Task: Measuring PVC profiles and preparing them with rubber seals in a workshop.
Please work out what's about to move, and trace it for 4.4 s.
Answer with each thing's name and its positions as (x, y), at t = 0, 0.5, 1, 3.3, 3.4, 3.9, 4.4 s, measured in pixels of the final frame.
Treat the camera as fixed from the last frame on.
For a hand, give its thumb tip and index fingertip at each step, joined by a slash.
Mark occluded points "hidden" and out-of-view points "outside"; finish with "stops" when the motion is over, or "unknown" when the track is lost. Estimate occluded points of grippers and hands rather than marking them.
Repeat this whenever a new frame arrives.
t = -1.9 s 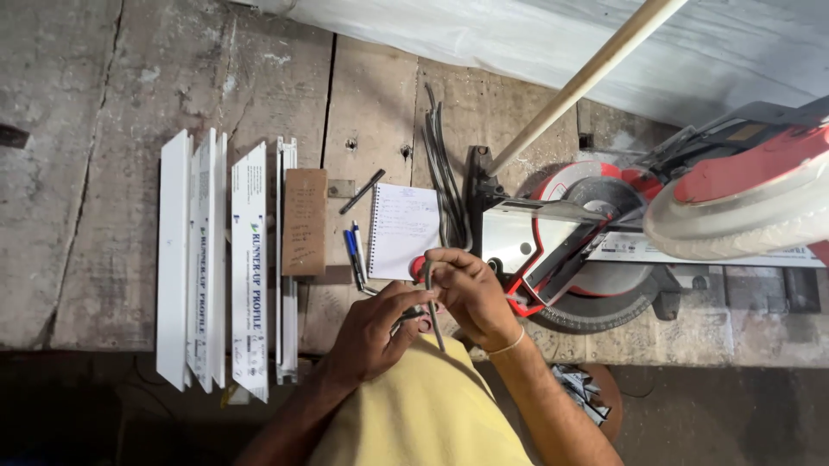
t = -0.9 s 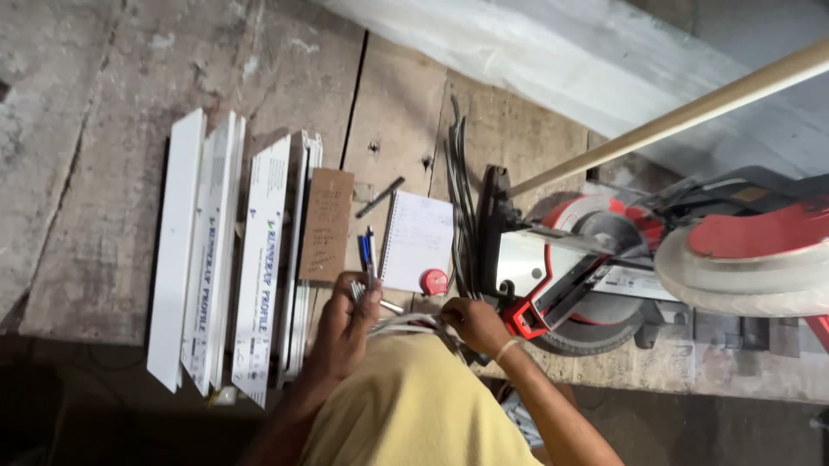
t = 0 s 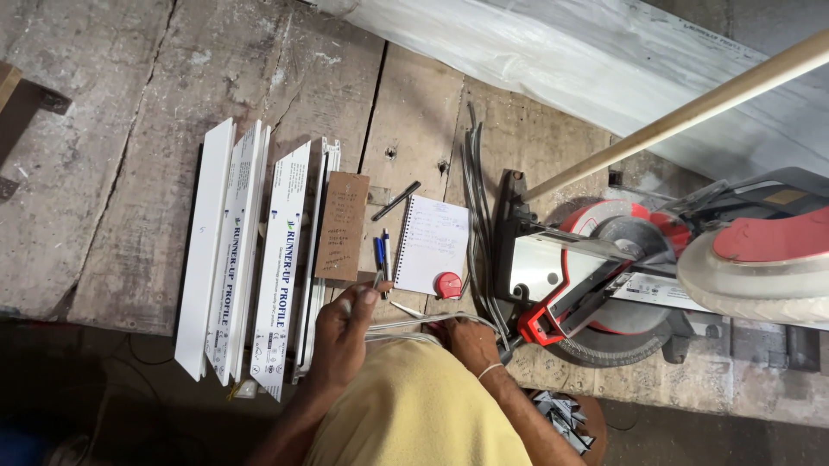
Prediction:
pink-handled scissors: (425, 320) (546, 362) (435, 335) (436, 306) stops
bunch of grey rubber seal strips: (386, 330) (336, 292) (399, 325) (280, 246) (340, 253) (407, 332) (387, 338)
grey rubber seal strip: hidden hidden hidden (477, 248) (486, 283) (418, 302) hidden
left hand: (371, 296)/(388, 293) (317, 274)/(321, 265) (411, 326)/(416, 319) (315, 385)/(332, 363) (369, 350)/(386, 326) (399, 325)/(402, 328) (374, 309)/(378, 318)
right hand: (435, 331)/(449, 322) (549, 390)/(535, 350) (435, 383)/(434, 324) (469, 341)/(471, 330) (455, 350)/(454, 336) (450, 300)/(446, 283) (435, 330)/(450, 317)

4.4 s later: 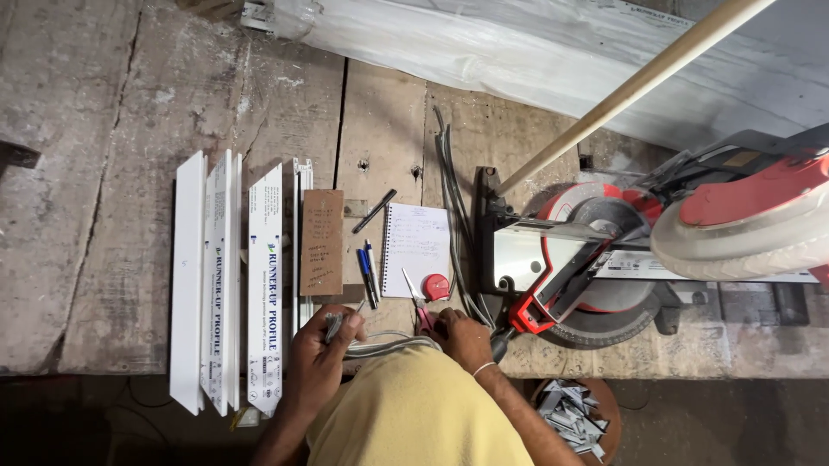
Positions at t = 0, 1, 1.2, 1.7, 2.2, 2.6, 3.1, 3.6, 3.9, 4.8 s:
pink-handled scissors: (420, 308) (455, 321) (422, 331) (435, 326) (450, 300) (501, 306) (453, 296) (479, 319) (494, 306) (442, 295)
bunch of grey rubber seal strips: (373, 346) (387, 344) (392, 339) (394, 340) (395, 349) (387, 351) (385, 354) (435, 323) (441, 308) (401, 305)
grey rubber seal strip: hidden hidden hidden hidden hidden (455, 239) (455, 239) (443, 274) (444, 272) (469, 284)
left hand: (356, 319)/(362, 328) (381, 322)/(385, 320) (391, 332)/(394, 326) (392, 330)/(395, 328) (362, 328)/(353, 337) (317, 315)/(317, 348) (329, 326)/(326, 358) (441, 346)/(451, 319) (423, 336)/(434, 317) (406, 336)/(412, 314)
right hand: (426, 333)/(440, 318) (450, 337)/(451, 298) (428, 376)/(421, 323) (427, 360)/(420, 325) (434, 324)/(437, 290) (493, 311)/(506, 296) (465, 310)/(470, 292) (464, 348)/(463, 327) (484, 332)/(482, 315) (433, 322)/(433, 302)

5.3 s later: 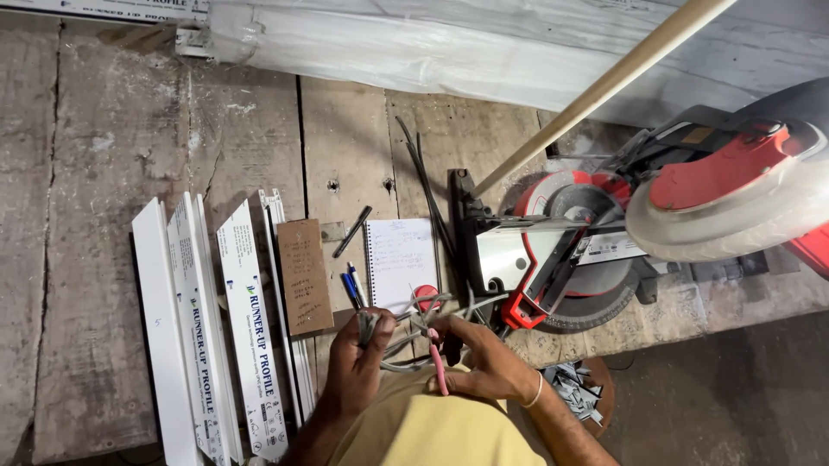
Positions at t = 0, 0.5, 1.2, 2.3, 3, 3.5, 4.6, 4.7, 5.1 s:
pink-handled scissors: (434, 347) (429, 341) (458, 326) (438, 285) (431, 274) (432, 277) (464, 310) (468, 312) (477, 293)
bunch of grey rubber seal strips: (399, 339) (404, 344) (414, 351) (345, 376) (361, 382) (377, 378) (406, 309) (408, 311) (413, 320)
grey rubber seal strip: hidden hidden hidden (433, 216) (433, 216) (433, 216) (437, 254) (443, 275) hidden
left hand: (386, 323)/(392, 329) (399, 330)/(404, 325) (400, 335)/(405, 334) (279, 338)/(273, 379) (327, 329)/(321, 369) (358, 331)/(347, 366) (436, 358)/(433, 332) (429, 353)/(424, 333) (411, 338)/(416, 330)
right hand: (432, 384)/(429, 324) (431, 390)/(424, 329) (439, 361)/(439, 329) (436, 299)/(446, 283) (434, 294)/(444, 272) (443, 290)/(448, 274) (453, 336)/(455, 319) (458, 338)/(457, 319) (448, 312)/(457, 288)

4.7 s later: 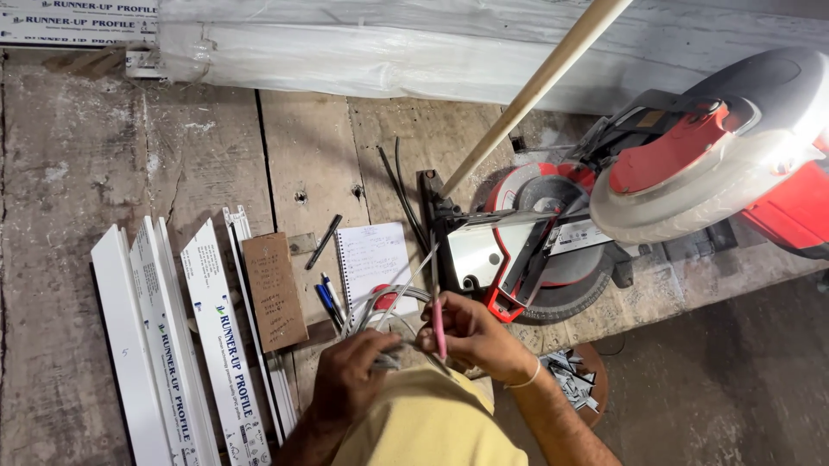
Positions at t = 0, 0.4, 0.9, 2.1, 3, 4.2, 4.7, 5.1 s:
pink-handled scissors: (437, 313) (444, 293) (437, 294) (440, 301) (411, 343) (422, 350) (437, 311) (492, 309)
bunch of grey rubber seal strips: (378, 317) (384, 326) (380, 324) (382, 326) (380, 335) (384, 359) (374, 361) (210, 367)
left hand: (402, 357)/(396, 338) (383, 345)/(388, 335) (380, 344)/(383, 357) (389, 341)/(393, 337) (387, 348)/(385, 337) (389, 349)/(391, 349) (345, 333)/(343, 347) (63, 378)/(74, 397)
right hand: (428, 340)/(426, 321) (416, 315)/(423, 290) (406, 321)/(412, 298) (414, 321)/(419, 304) (413, 378)/(408, 323) (415, 383)/(409, 338) (423, 332)/(430, 299) (480, 327)/(488, 307)

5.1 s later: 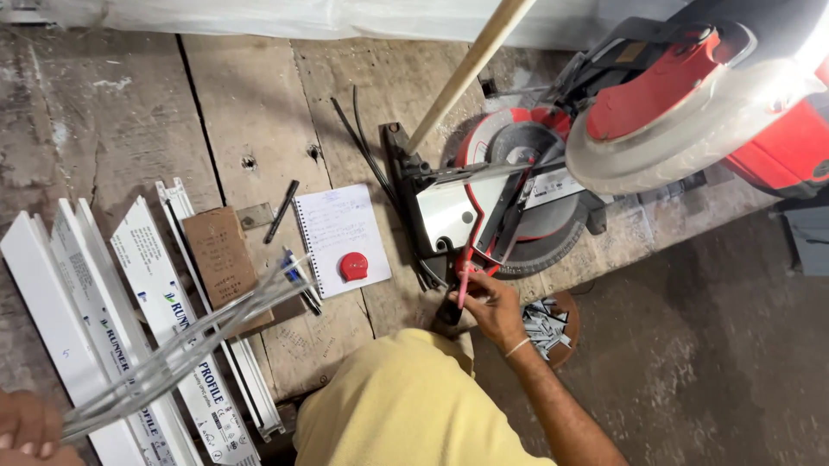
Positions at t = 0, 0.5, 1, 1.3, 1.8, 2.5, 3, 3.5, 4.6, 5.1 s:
pink-handled scissors: (465, 276) (431, 280) (430, 278) (421, 271) (415, 282) (426, 309) (392, 328) (391, 315) (395, 279) (389, 288)
bunch of grey rubber seal strips: (168, 362) (238, 342) (272, 329) (278, 321) (317, 287) (363, 321) (359, 322) (361, 316) (162, 321) (218, 339)
grey rubber seal strip: (369, 158) (369, 158) (369, 158) (369, 158) (405, 256) hidden hidden hidden hidden hidden
left hand: outside/(10, 416) (149, 326)/(170, 364) (213, 316)/(223, 341) (236, 317)/(247, 342) (385, 339)/(382, 310) (353, 309)/(363, 304) (357, 324)/(366, 315) (364, 323)/(371, 321) outside (44, 384)/(104, 408)
right hand: (454, 294)/(461, 274) (434, 299)/(434, 278) (440, 287)/(446, 276) (434, 279)/(441, 272) (402, 314)/(402, 305) (404, 331)/(401, 295) (392, 372)/(391, 310) (399, 342)/(394, 309) (416, 285)/(417, 270) (403, 302)/(402, 278)

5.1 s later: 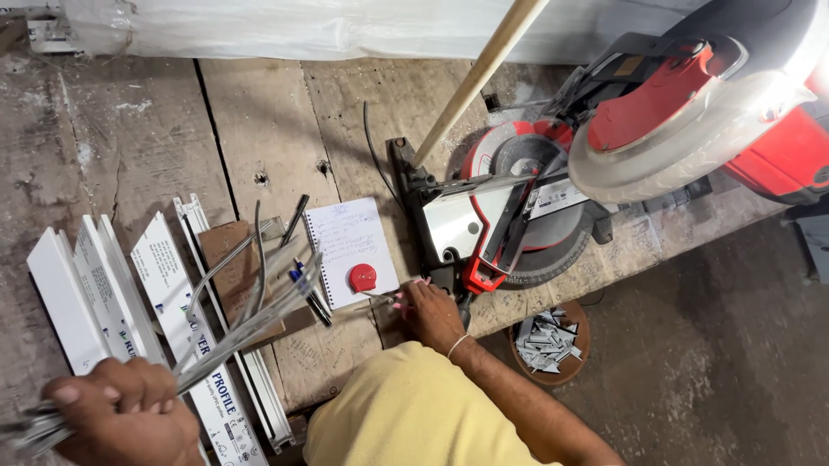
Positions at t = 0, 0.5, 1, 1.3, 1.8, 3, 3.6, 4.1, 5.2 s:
pink-handled scissors: (394, 296) (376, 230) (372, 241) (389, 257) (433, 290) (390, 332) (400, 327) (430, 292) (412, 297)
bunch of grey rubber seal strips: (227, 343) (258, 343) (301, 304) (321, 298) (357, 297) (361, 307) (363, 308) (254, 358) (244, 326)
grey rubber seal strip: (378, 164) (378, 164) (374, 191) (343, 251) hidden hidden hidden hidden hidden
left hand: (62, 384)/(117, 410) (129, 371)/(151, 386) (289, 340)/(295, 343) (382, 349)/(406, 326) (351, 312)/(353, 308) (359, 325)/(366, 327) (368, 329)/(371, 330) (79, 393)/(124, 388) (1, 297)/(87, 322)
right hand: (408, 310)/(407, 286) (375, 252)/(388, 220) (379, 262)/(381, 236) (381, 283)/(377, 259) (413, 307)/(415, 268) (394, 377)/(385, 322) (398, 354)/(394, 324) (432, 309)/(437, 294) (380, 354)/(394, 339)

